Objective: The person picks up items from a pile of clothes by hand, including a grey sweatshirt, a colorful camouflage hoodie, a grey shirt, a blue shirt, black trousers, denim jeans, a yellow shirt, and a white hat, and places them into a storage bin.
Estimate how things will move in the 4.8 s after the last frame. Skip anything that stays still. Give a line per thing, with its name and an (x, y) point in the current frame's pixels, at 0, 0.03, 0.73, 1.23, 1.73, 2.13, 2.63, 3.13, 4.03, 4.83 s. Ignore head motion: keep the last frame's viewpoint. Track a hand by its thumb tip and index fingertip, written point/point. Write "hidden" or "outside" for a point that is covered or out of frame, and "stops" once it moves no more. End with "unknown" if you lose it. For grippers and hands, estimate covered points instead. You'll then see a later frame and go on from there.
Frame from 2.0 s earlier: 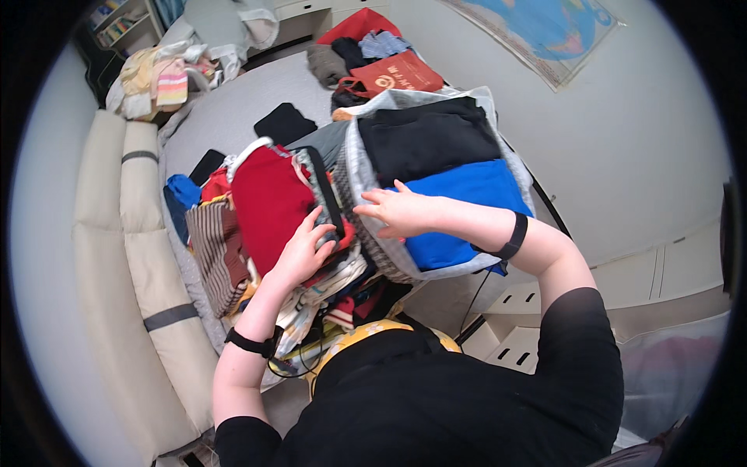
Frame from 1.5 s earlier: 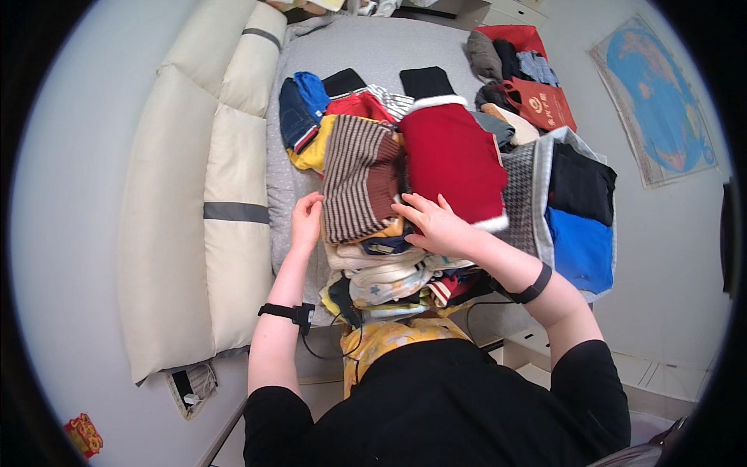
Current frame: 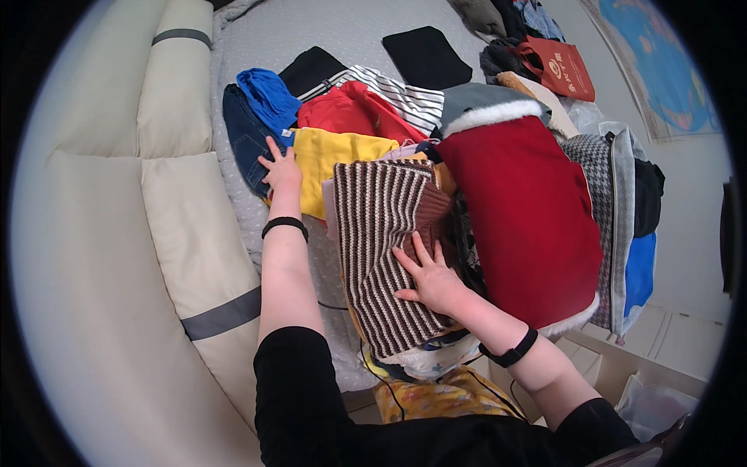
folded denim jeans: (246, 138) (249, 138) (267, 273) outside (655, 410) (683, 350) (641, 287) (642, 287) (642, 279) (642, 279)
left hand: (287, 163)/(287, 152) (285, 163)/(284, 154) (263, 270)/(258, 285) (353, 414)/(344, 434) (595, 419)/(606, 390) (609, 334)/(626, 295) (625, 263)/(633, 227) (603, 308)/(622, 286) (574, 310)/(580, 302) (325, 264)/(308, 253)
right hand: (398, 296)/(395, 249) (398, 296)/(396, 249) (380, 313)/(377, 256) (374, 429)/(372, 382) (609, 408)/(647, 405) (691, 332)/(710, 311) (651, 258)/(654, 233) (634, 264)/(651, 246) (583, 331)/(598, 305) (412, 319)/(390, 262)

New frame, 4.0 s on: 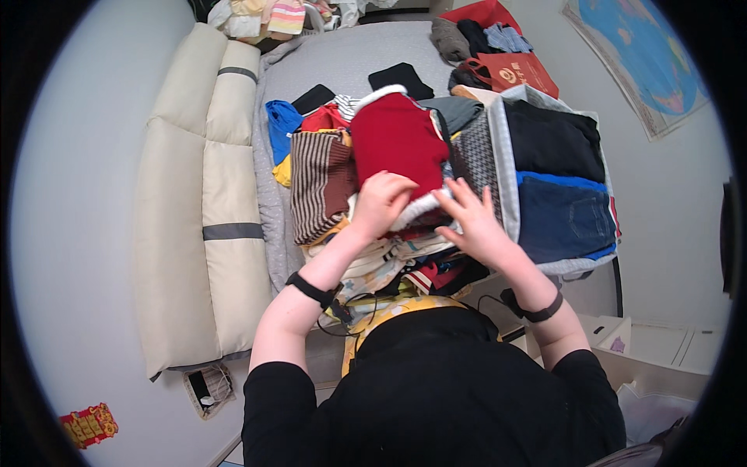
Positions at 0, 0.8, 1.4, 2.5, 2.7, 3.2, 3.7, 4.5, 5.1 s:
yellow shirt: (284, 170) (284, 170) (289, 148) (267, 182) (253, 187) (250, 164) (549, 176) (560, 206) (573, 221)
left hand: (408, 194)/(412, 187) (302, 216)/(295, 210) (306, 169)/(299, 150) (281, 202)/(276, 199) (263, 212)/(258, 209) (270, 213)/(266, 197) (487, 197)/(512, 180) (477, 209)/(456, 194) (492, 224)/(485, 217)
right hand: (444, 230)/(437, 193) (322, 223)/(314, 185) (333, 248)/(328, 211) (329, 245)/(326, 210) (327, 241)/(326, 206) (301, 152)/(272, 165) (566, 152)/(538, 118) (598, 223)/(600, 196) (577, 233)/(594, 202)

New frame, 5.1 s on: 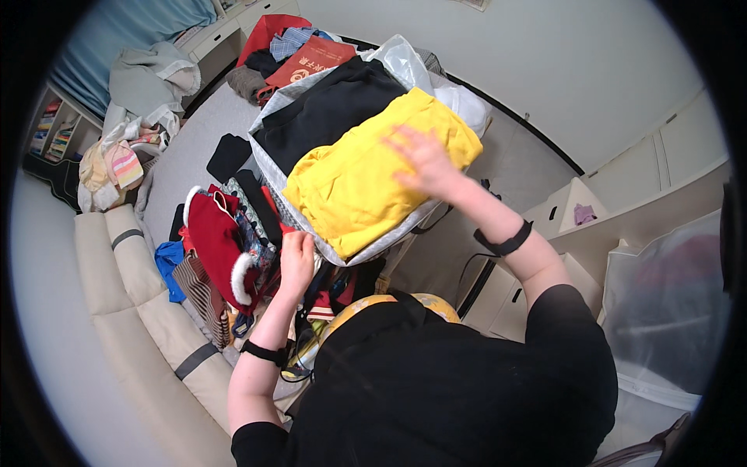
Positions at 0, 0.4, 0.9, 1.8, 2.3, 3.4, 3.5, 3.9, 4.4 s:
houndstooth fabric storage bin: (362, 158) (356, 158) (356, 157) (366, 167) (363, 161) (360, 171) (361, 173) (363, 175) (360, 167)
left hand: (314, 239)/(308, 236) (323, 233)/(327, 239) (295, 231)/(304, 239) (267, 247)/(267, 257) (288, 235)/(289, 245) (236, 174)/(247, 184) (237, 164)/(252, 172) (247, 146)/(250, 148) (234, 131)/(232, 134)
right hand: (400, 176)/(387, 136) (350, 243)/(321, 208) (346, 261)/(323, 232) (476, 165)/(475, 168) (478, 148)/(462, 160) (418, 47)/(419, 56) (399, 50)/(399, 59) (360, 75)/(365, 87) (362, 71)/(365, 80)

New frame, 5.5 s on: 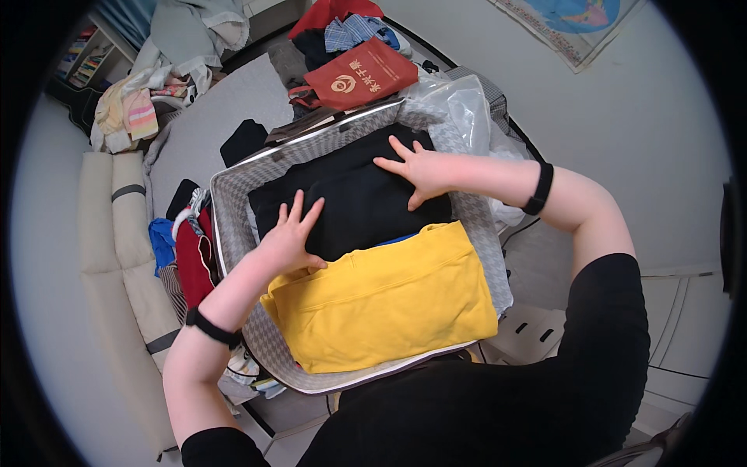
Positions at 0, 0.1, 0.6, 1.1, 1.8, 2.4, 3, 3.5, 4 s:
yellow shirt: (383, 300) (383, 300) (383, 300) (383, 300) (378, 317) (379, 340) stops
left hand: (318, 264)/(321, 198) (316, 266)/(316, 195) (332, 259)/(329, 200) (348, 355)/(379, 310) (363, 348)/(387, 310) (312, 382)/(312, 382) (284, 398)/(284, 396) (238, 382)/(240, 377) (198, 351)/(200, 347)
right hand: (418, 208)/(379, 161) (420, 206)/(377, 155) (420, 221)/(386, 164) (409, 280)/(347, 240) (407, 285)/(355, 257) (379, 373)/(373, 348) (318, 405)/(316, 401) (238, 402)/(236, 397) (193, 349)/(186, 335)

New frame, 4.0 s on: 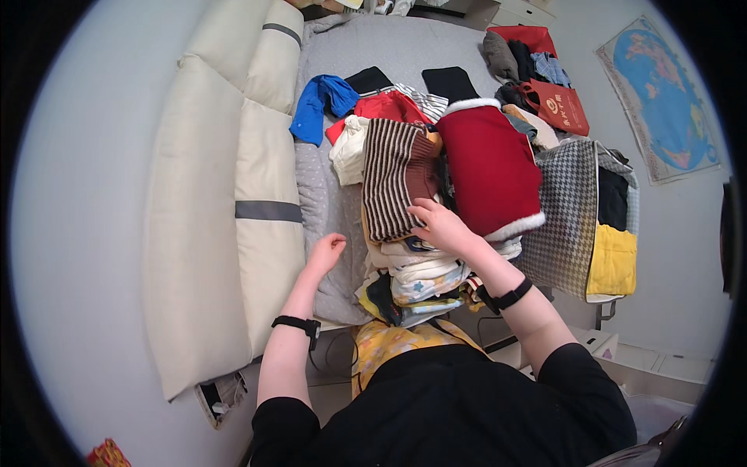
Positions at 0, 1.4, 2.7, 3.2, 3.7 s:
white garment with green letter B: (349, 149) (355, 147) (348, 176) (484, 196) (592, 233)
left hand: (344, 243)/(344, 240) (353, 170)/(340, 166) (304, 173)/(303, 153) (528, 220)/(535, 205) (630, 231)/(624, 196)
right hand: (416, 231)/(411, 210) (420, 251)/(406, 212) (385, 218)/(399, 170) (461, 224)/(466, 199) (623, 270)/(636, 256)

